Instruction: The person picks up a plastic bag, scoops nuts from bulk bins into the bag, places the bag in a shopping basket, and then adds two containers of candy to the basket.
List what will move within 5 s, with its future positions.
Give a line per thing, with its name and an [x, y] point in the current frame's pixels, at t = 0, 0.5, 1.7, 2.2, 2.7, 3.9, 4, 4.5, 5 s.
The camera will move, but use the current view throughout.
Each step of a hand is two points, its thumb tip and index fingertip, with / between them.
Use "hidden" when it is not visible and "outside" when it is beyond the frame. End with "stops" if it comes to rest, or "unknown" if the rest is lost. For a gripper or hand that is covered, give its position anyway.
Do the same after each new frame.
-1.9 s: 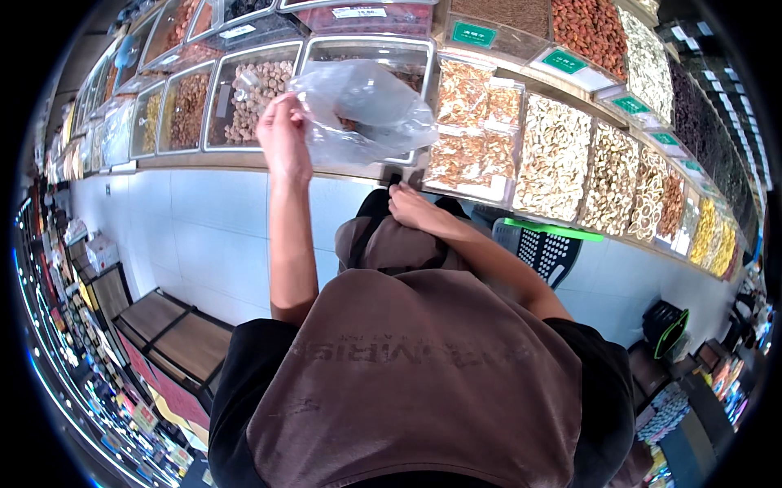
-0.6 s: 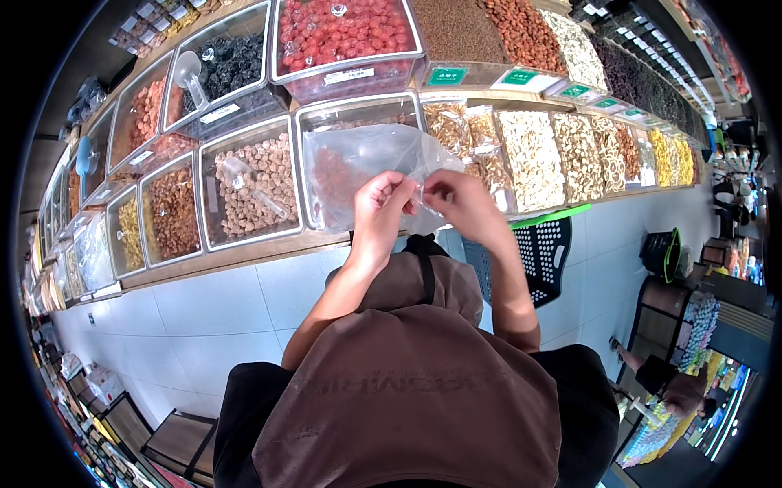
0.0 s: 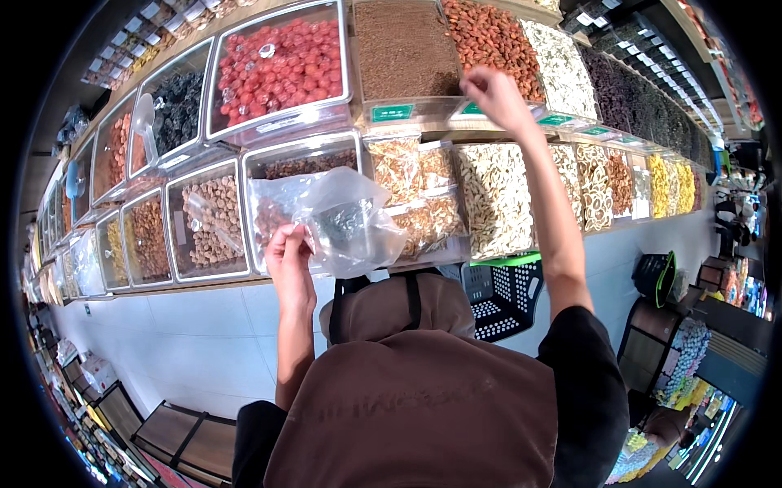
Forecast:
clear plastic bag: [328, 220] [338, 209] [330, 208] [317, 216] [327, 230] [349, 223] [348, 224] [348, 227] [341, 230]
left hand: [298, 229]/[303, 231] [319, 233]/[325, 236] [310, 236]/[318, 236] [320, 228]/[330, 229] [320, 240]/[330, 241] [342, 254]/[352, 258] [342, 257]/[352, 259] [340, 264]/[351, 267] [345, 258]/[354, 262]
right hand: [463, 89]/[463, 88] [450, 36]/[451, 30] [445, 22]/[445, 16] [374, 218]/[372, 215] [427, 169]/[433, 154] [467, 58]/[483, 41] [467, 55]/[483, 40] [483, 34]/[496, 29] [503, 27]/[494, 39]

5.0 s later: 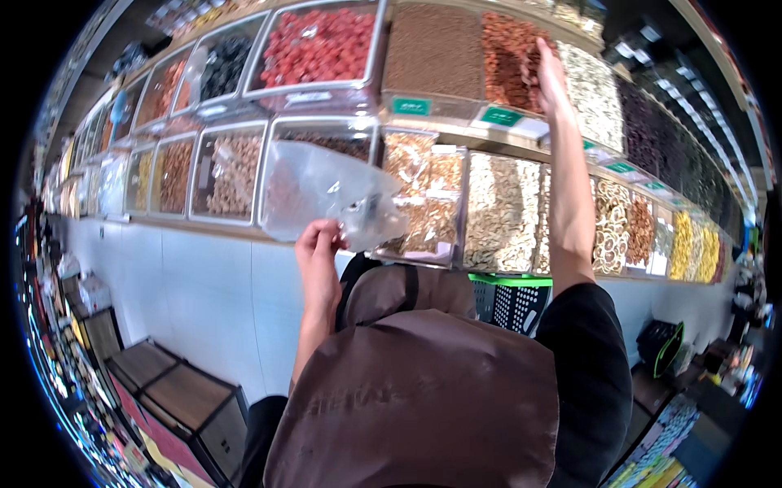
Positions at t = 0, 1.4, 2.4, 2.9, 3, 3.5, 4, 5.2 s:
clear plastic bag: [332, 195] [343, 188] [334, 192] [291, 187] [279, 185] [297, 187] [338, 185] [344, 178]
left hand: [329, 222]/[337, 228] [315, 208]/[325, 211] [321, 215]/[329, 220] [322, 205]/[329, 211] [319, 211]/[324, 216] [297, 201]/[298, 207] [306, 196]/[310, 203] [337, 202]/[340, 205]
right hand: [535, 42]/[526, 53] [512, 82]/[542, 68] [547, 58]/[542, 61] [332, 182]/[331, 190] [284, 178]/[292, 178] [445, 152]/[439, 152] [547, 81]/[571, 71] [574, 85]/[574, 80]

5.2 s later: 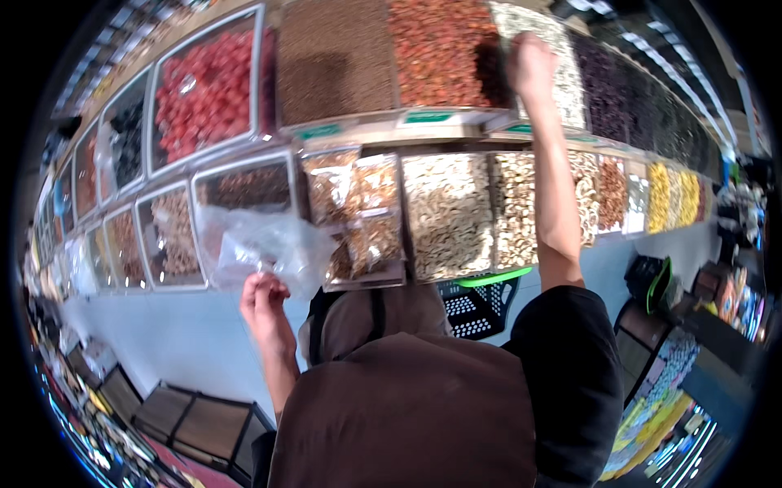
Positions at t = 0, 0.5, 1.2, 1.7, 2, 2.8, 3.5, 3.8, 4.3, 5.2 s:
clear plastic bag: [264, 248] [263, 237] [261, 239] [264, 234] [262, 236] [264, 226] [260, 219] [274, 214] [318, 186] hidden
left hand: [265, 276]/[269, 278] [248, 284]/[255, 288] [192, 316]/[200, 323] [211, 308]/[220, 318] [212, 319]/[223, 328] [221, 308]/[231, 315] [200, 300]/[209, 304] [228, 313]/[232, 313] [314, 368]/[315, 363] [317, 411]/[317, 410]
right hand: [517, 52]/[517, 46] [274, 288]/[276, 287] [326, 165]/[340, 114] [439, 40]/[463, 25] [453, 27]/[472, 22] [395, 68]/[384, 95] [211, 250]/[212, 250] [225, 242]/[221, 235] [293, 250]/[298, 233] [352, 350]/[353, 351]

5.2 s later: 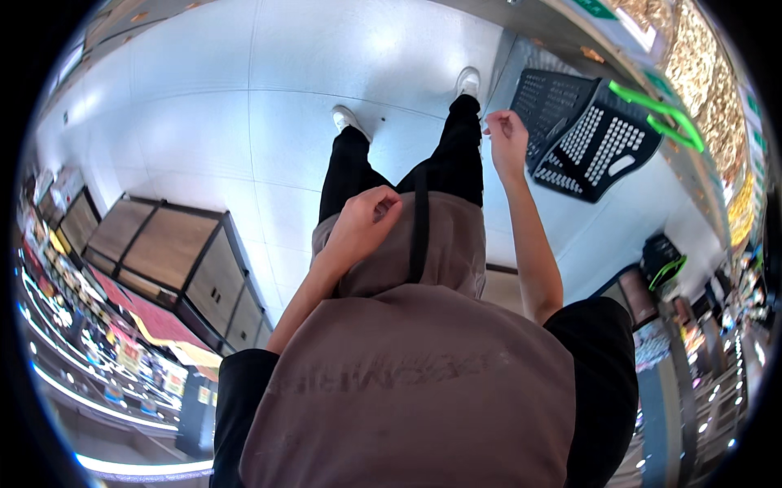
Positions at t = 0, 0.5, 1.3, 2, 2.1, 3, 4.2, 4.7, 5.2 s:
clear plastic bag: hidden hidden hidden hidden outside outside [708, 77] [586, 145] [572, 204]
left hand: [399, 203]/[396, 201] [346, 157]/[346, 158] [352, 149]/[352, 148] [366, 155]/[367, 153] [377, 158]/[376, 156] unknown
right hand: [489, 116]/[489, 119] [382, 140]/[386, 142] [366, 128]/[367, 123] [386, 154]/[387, 152] [393, 152]/[394, 149] unknown

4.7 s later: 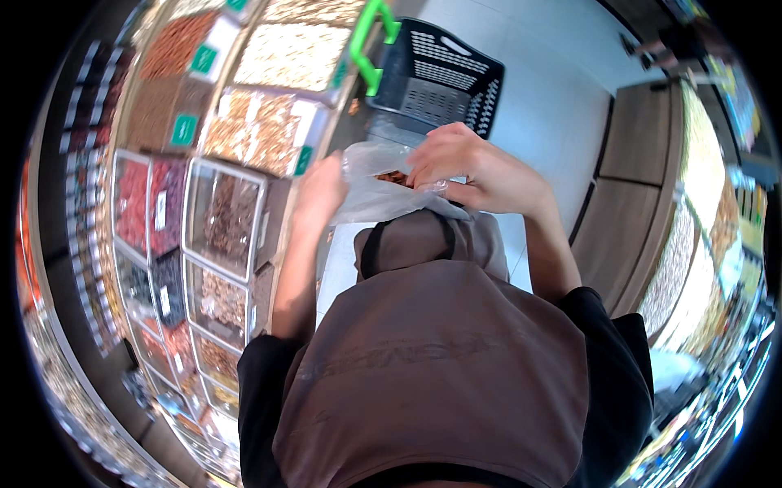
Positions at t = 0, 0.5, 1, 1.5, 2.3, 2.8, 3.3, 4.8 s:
clear plastic bag: [391, 183] [455, 166] [482, 109] [451, 102] [433, 118] [453, 89] stops
black shopping basket with green handle: [434, 79] [434, 79] [434, 79] [434, 79] [434, 79] [442, 59] [468, 74] [440, 235]
left hand: [337, 176]/[338, 158] [387, 156]/[398, 148] [407, 85]/[417, 95] [408, 86]/[410, 91] [414, 113]/[406, 110] [396, 19]/[395, 13] [408, 73]/[415, 70] [520, 249]/[514, 249]
right hand: [438, 193]/[430, 191] [545, 174]/[540, 172] [556, 111]/[549, 116] [497, 113]/[495, 120] [457, 137]/[461, 138] [358, 69]/[357, 57] [399, 110]/[397, 106] [521, 230]/[514, 225]

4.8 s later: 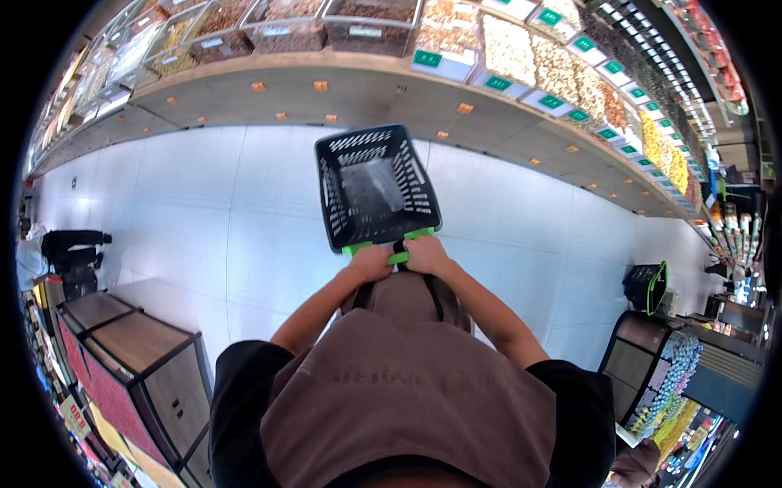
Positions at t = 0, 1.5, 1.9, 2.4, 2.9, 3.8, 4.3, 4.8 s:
black shopping basket with green handle: [376, 189] [249, 127] [235, 114] [263, 106] [303, 44] stops
left hand: [390, 266]/[386, 262] [297, 121]/[293, 137] [275, 78]/[285, 84] [250, 72]/[264, 75] outside outside outside outside
right hand: [408, 260]/[411, 253] [298, 114]/[290, 103] [285, 103]/[291, 96] [357, 57]/[358, 63] outside outside outside outside

